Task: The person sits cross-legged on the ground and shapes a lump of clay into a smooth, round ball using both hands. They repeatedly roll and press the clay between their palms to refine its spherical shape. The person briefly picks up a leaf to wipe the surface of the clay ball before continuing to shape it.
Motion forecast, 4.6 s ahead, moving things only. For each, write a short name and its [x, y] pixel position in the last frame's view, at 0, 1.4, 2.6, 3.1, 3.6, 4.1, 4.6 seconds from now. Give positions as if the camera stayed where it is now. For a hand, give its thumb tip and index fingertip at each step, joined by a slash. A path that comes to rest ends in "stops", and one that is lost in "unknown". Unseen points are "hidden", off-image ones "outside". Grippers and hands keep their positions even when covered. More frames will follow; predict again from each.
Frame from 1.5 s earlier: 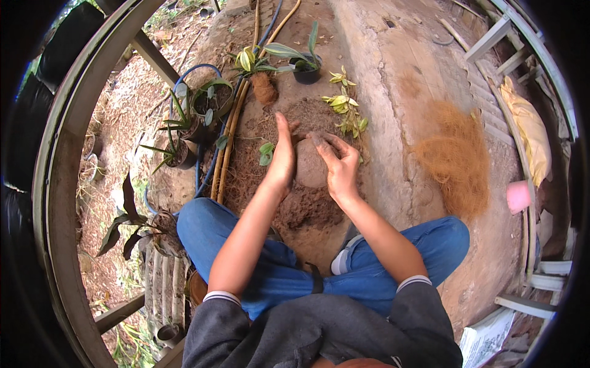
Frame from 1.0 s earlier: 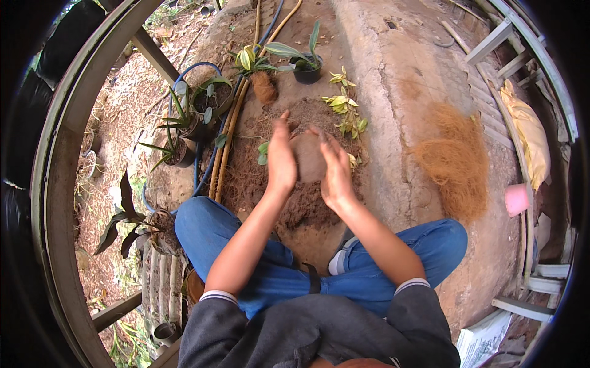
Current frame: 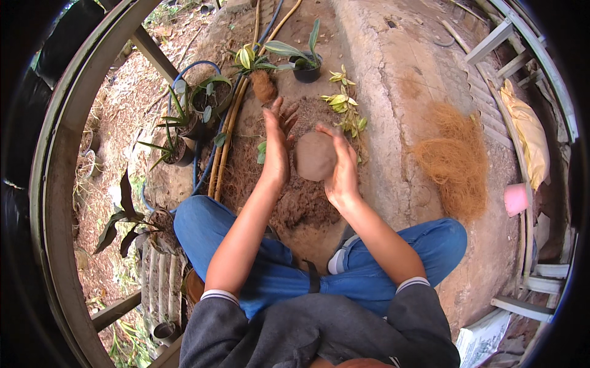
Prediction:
left hand: [268, 112]/[288, 101] [267, 117]/[295, 120] [285, 129]/[316, 127] [280, 134]/[320, 130] [292, 136]/[321, 140] [278, 125]/[320, 128] [281, 126]/[320, 125]
right hand: [337, 133]/[319, 129] [338, 126]/[315, 131] [319, 144]/[321, 125] [315, 142]/[317, 130] [308, 144]/[311, 125] [342, 130]/[326, 116] [317, 140]/[319, 121]

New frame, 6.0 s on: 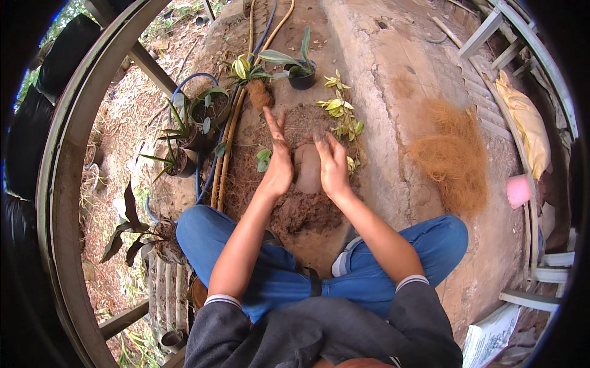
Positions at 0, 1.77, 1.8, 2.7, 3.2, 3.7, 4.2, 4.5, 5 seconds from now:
brown clay ball: [308, 168] [307, 174] [306, 173] [311, 160] [312, 156] [309, 164] [306, 165] stops
left hand: [291, 136]/[271, 110] [265, 126]/[275, 120] [263, 126]/[276, 122] [264, 135]/[292, 134] [271, 129]/[298, 126] [272, 132]/[298, 131] [266, 138]/[308, 130] [269, 143]/[307, 142] [263, 132]/[302, 123]
right hand: [317, 137]/[309, 135] [319, 148]/[306, 148] [319, 148]/[307, 146] [330, 136]/[312, 137] [332, 130]/[309, 131] [324, 133]/[308, 125] [295, 162]/[302, 137] [297, 160]/[299, 143] [309, 154]/[305, 132]

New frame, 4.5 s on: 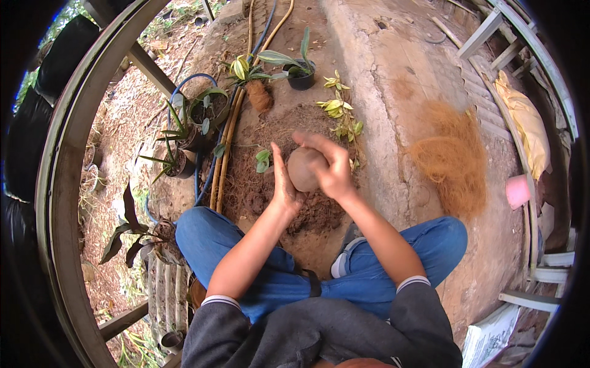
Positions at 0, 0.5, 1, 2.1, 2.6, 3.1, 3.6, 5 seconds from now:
brown clay ball: [306, 169] [303, 169] [307, 165] [318, 160] [322, 160] [307, 166] stops
left hand: [269, 144]/[307, 144] [262, 134]/[301, 125] [262, 136]/[301, 127] [268, 134]/[304, 130] [263, 137]/[307, 133] [265, 141]/[307, 141] [268, 141]/[311, 141] [266, 128]/[301, 125]
right hand: [296, 163]/[298, 145] [308, 156]/[305, 134] [314, 147]/[309, 131] [324, 132]/[316, 134] [318, 139]/[312, 134] [305, 151]/[306, 135] [299, 159]/[305, 132] [311, 144]/[307, 137]

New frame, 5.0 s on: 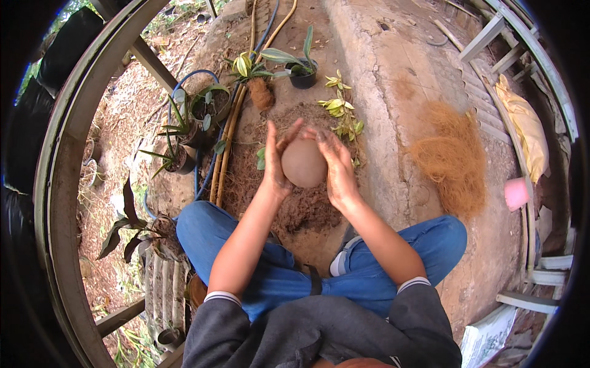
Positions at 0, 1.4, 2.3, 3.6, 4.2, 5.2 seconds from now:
left hand: [269, 123]/[303, 122] [256, 129]/[281, 125] [270, 123]/[299, 118] [266, 133]/[308, 127] [265, 125]/[303, 127] [271, 132]/[313, 130]
right hand: [314, 140]/[310, 133] [324, 139]/[311, 132] [320, 138]/[315, 126] [297, 155]/[302, 141] [312, 142]/[308, 130] [301, 151]/[303, 138]

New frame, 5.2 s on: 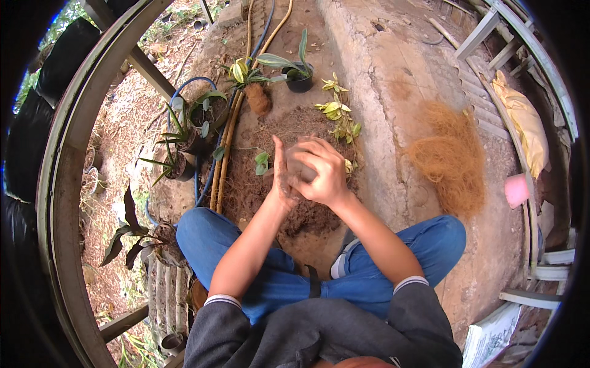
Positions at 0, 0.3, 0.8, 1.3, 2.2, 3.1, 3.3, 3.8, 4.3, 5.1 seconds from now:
brown clay ball: [303, 164] [311, 167] [309, 168] [306, 173] [318, 156] [313, 166] [310, 169] [306, 166] [303, 162] [310, 157]
left hand: [267, 138]/[309, 135] [284, 133]/[312, 136] [260, 131]/[276, 119] [272, 133]/[315, 143] [279, 132]/[309, 135] [272, 133]/[303, 131] [264, 129]/[287, 128] [266, 143]/[307, 141] [267, 140]/[305, 139] [298, 142]/[309, 139]
right hand: [296, 157]/[298, 144] [312, 143]/[308, 142] [313, 144]/[307, 139] [315, 141]/[305, 142] [312, 146]/[314, 130] [305, 152]/[306, 142] [303, 145]/[306, 143] [298, 158]/[301, 144] [297, 152]/[299, 138] [323, 138]/[310, 124]

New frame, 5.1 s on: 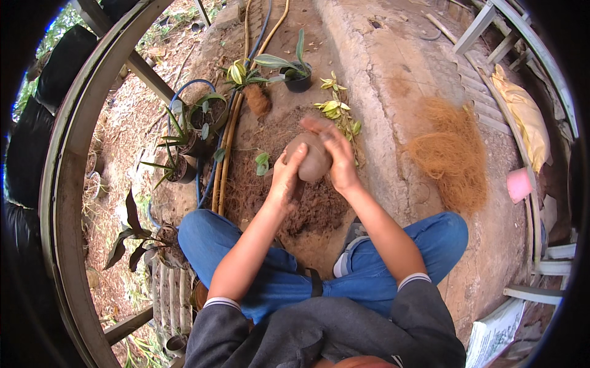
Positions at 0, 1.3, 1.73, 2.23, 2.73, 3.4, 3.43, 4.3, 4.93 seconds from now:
brown clay ball: [309, 157] [304, 165] [287, 160] [285, 178] [289, 181] [291, 188] stops
large yellow-green leafy cutting: [333, 109] [333, 109] [333, 109] [333, 109] [333, 109] [334, 112] [335, 111] [344, 93] [346, 86]
small yellow-green leafy cutting: [349, 164] [349, 164] [349, 164] [347, 166] [371, 156] [360, 151] stops
left hand: [297, 142]/[308, 139] [272, 140]/[310, 144] [262, 146]/[285, 146] [264, 163]/[281, 163] [269, 165]/[286, 163] [272, 171]/[289, 172] stops
right hand: [321, 138]/[308, 124] [291, 150]/[294, 142] [286, 134]/[286, 127] [355, 147]/[358, 147] [370, 132]/[373, 132] [354, 129]/[354, 132] [355, 129]/[355, 131] [359, 114]/[361, 103] [359, 114]/[358, 114]

